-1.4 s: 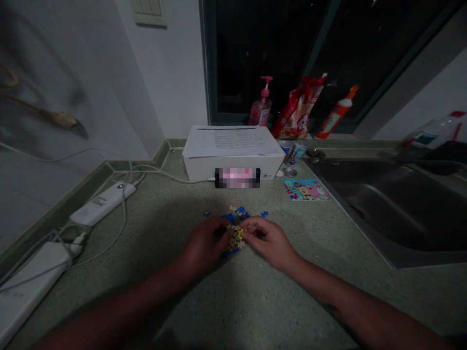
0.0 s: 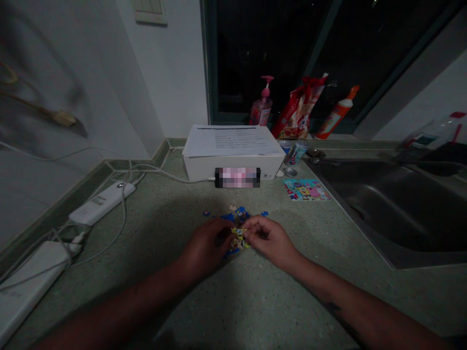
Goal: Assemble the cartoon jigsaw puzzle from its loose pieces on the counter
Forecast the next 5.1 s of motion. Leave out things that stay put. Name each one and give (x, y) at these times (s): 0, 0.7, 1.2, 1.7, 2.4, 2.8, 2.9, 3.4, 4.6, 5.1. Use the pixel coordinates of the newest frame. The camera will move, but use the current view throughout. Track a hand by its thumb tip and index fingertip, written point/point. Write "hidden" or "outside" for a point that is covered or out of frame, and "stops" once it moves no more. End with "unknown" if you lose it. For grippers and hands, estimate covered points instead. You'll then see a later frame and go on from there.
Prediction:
left hand: (231, 236)/(236, 231) (231, 234)/(238, 228) (230, 231)/(233, 228) (224, 231)/(230, 225) (228, 230)/(232, 225) (227, 228)/(231, 226) (228, 229)/(232, 227) (232, 233)/(236, 231) (226, 236)/(235, 230) (227, 234)/(233, 221)
right hand: (240, 234)/(242, 233) (244, 228)/(244, 224) (247, 228)/(241, 225) (242, 243)/(233, 229) (245, 230)/(237, 221) (244, 228)/(239, 225) (245, 226)/(241, 226) (244, 230)/(239, 231) (248, 233)/(238, 224) (254, 228)/(242, 218)

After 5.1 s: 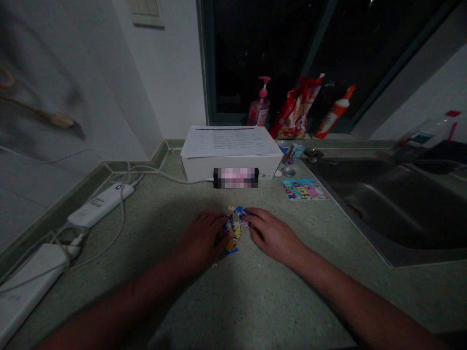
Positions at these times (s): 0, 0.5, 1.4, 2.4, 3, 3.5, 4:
left hand: (226, 235)/(231, 221) (227, 241)/(235, 223) (230, 253)/(238, 229) (224, 235)/(229, 223) (222, 232)/(228, 222) (221, 229)/(228, 221) (220, 224)/(223, 217)
right hand: (253, 228)/(241, 218) (252, 226)/(241, 218) (239, 238)/(233, 235) (236, 256)/(228, 239) (236, 255)/(228, 251) (235, 257)/(228, 252) (238, 240)/(235, 235)

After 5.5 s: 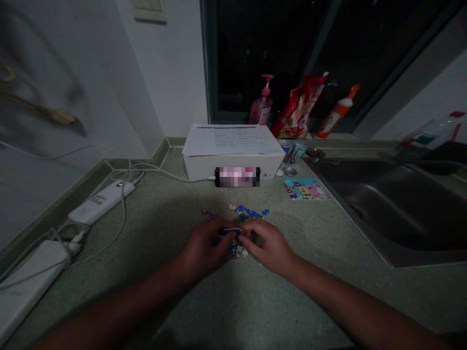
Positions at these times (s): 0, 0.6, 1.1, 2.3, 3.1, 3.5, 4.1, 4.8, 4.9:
left hand: (231, 233)/(235, 232) (230, 231)/(235, 230) (230, 232)/(236, 228) (229, 229)/(230, 228) (228, 230)/(231, 231) (229, 231)/(232, 232) (224, 227)/(228, 223) (233, 233)/(233, 237) (233, 233)/(233, 237)
right hand: (241, 236)/(239, 238) (240, 234)/(239, 236) (242, 231)/(240, 231) (241, 234)/(238, 237) (241, 234)/(235, 228) (245, 229)/(237, 223) (238, 237)/(234, 239) (244, 226)/(240, 230) (245, 225)/(240, 230)

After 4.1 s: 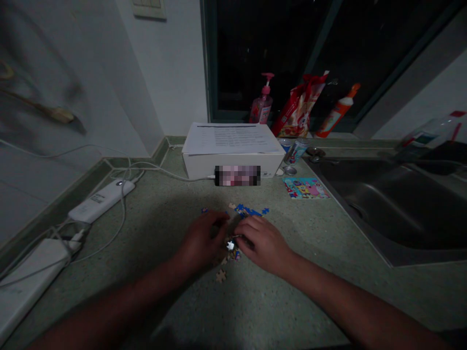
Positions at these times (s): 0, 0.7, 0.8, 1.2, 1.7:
cartoon jigsaw puzzle pieces: (233, 239) (237, 230) stops
left hand: (224, 225)/(228, 221) (233, 232)/(233, 236) (233, 232)/(233, 236) (233, 231)/(234, 234) (222, 225)/(230, 222)
right hand: (238, 236)/(233, 238) (244, 225)/(240, 229) (244, 224)/(240, 229) (242, 228)/(239, 229) (245, 224)/(240, 222)

